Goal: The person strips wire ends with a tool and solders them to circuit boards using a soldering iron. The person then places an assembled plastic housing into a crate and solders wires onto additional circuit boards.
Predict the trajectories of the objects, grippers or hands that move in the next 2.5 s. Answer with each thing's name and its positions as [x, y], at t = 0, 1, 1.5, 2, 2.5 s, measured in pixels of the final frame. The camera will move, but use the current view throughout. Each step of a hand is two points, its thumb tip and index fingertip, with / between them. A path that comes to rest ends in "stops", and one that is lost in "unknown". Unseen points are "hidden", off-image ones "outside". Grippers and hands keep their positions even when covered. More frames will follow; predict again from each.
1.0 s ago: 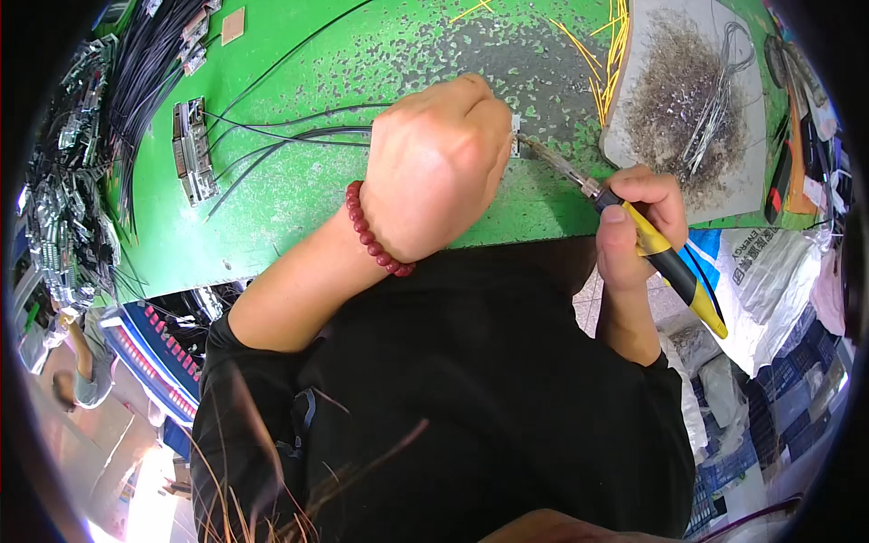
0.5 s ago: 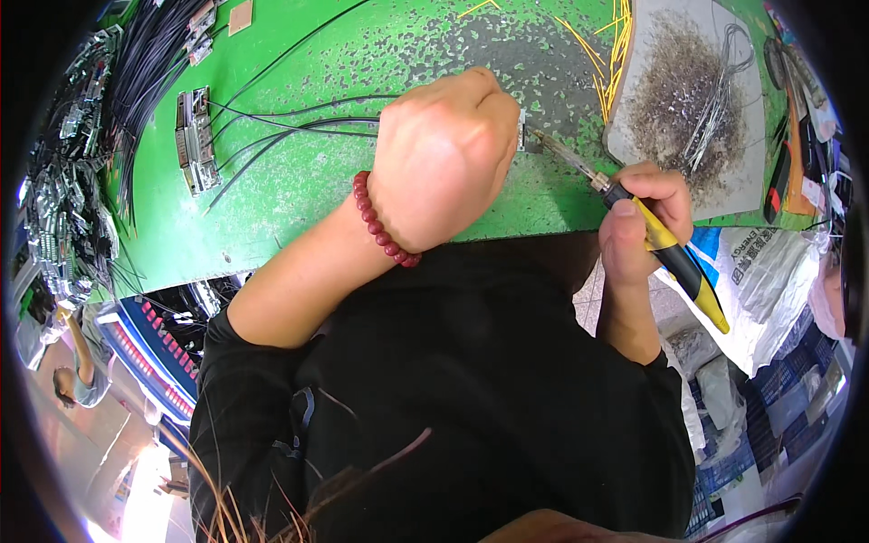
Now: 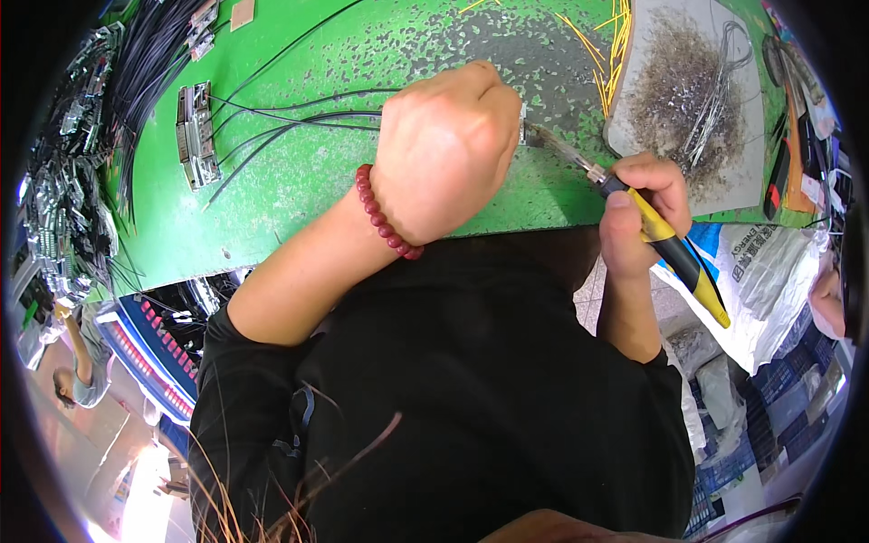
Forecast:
right hand: [607, 188]/[625, 174] [605, 185]/[622, 173] [625, 193]/[638, 177] [607, 185]/[624, 174] [622, 193]/[638, 182]

